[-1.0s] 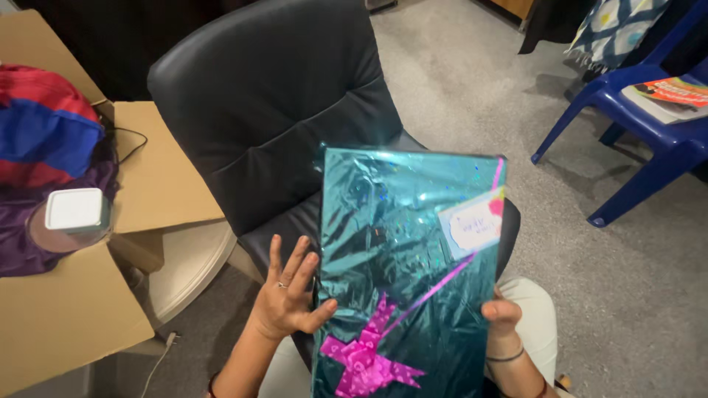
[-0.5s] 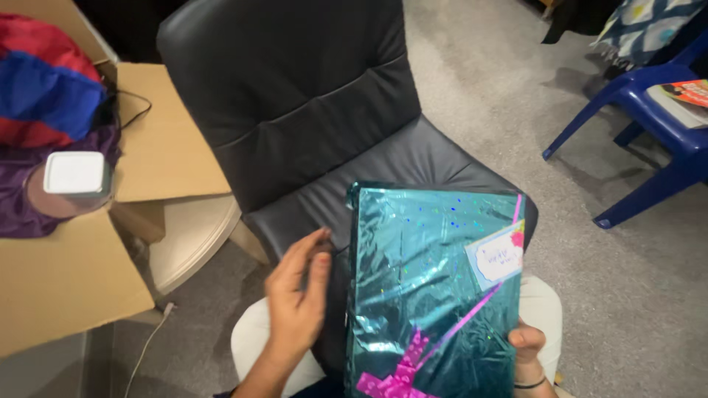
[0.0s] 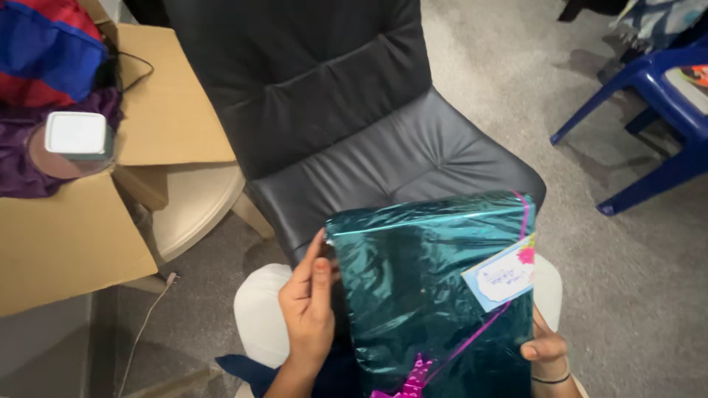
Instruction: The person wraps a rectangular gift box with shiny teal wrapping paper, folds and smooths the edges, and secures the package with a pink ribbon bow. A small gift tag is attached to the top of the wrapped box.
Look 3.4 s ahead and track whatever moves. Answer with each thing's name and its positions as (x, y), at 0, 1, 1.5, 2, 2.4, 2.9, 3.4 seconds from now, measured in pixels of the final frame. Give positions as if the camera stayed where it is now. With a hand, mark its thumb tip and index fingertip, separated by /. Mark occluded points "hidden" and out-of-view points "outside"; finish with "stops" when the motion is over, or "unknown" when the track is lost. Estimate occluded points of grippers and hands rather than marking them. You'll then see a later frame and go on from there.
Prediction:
teal wrapped gift box with pink bow: (436, 318) (421, 326) (407, 296) (442, 250) (484, 189) (444, 172) (402, 208)
left hand: (321, 263)/(325, 236) (288, 260)/(281, 236) (252, 260)/(262, 243) (278, 247)/(286, 228) (344, 267)/(344, 242) (408, 328)/(391, 300) (350, 392)/(357, 395)
right hand: (533, 350)/(502, 280) (505, 310)/(442, 250) (568, 280)/(485, 251) (523, 309)/(482, 279) (497, 285)/(478, 255) (538, 199)/(512, 166) (473, 184)/(454, 175)

